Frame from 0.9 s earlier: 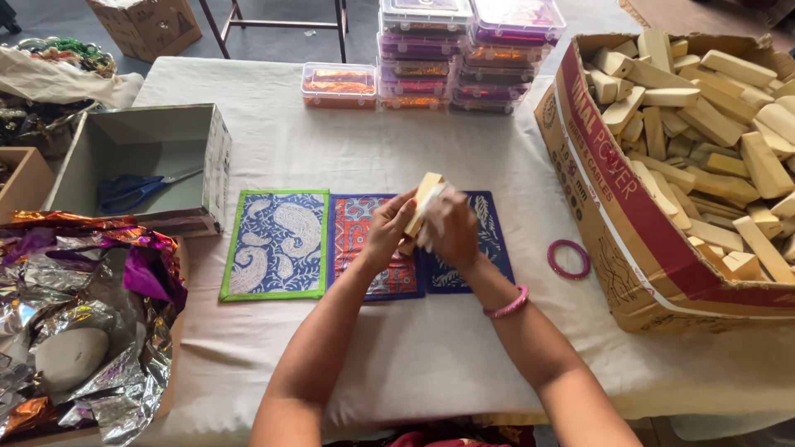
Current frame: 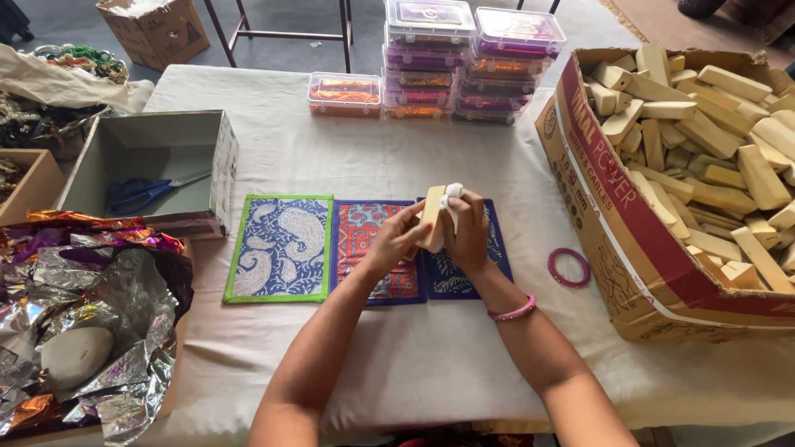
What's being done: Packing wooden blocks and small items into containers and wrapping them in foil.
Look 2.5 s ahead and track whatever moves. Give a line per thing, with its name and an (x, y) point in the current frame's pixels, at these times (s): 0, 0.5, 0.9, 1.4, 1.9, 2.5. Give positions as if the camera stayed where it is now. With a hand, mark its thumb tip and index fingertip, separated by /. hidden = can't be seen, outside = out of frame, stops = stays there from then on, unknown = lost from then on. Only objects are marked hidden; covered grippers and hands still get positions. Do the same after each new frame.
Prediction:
pale wooden block: (432, 217) (419, 217) (419, 223) (418, 230) (424, 219) (414, 220)
white wiping cloth: (453, 204) (429, 222) (441, 217) (435, 219) (420, 235) (435, 216)
right hand: (439, 215)/(447, 204) (421, 233)/(427, 223) (428, 224)/(435, 214) (423, 228)/(428, 219) (416, 244)/(423, 236) (430, 220)/(434, 212)

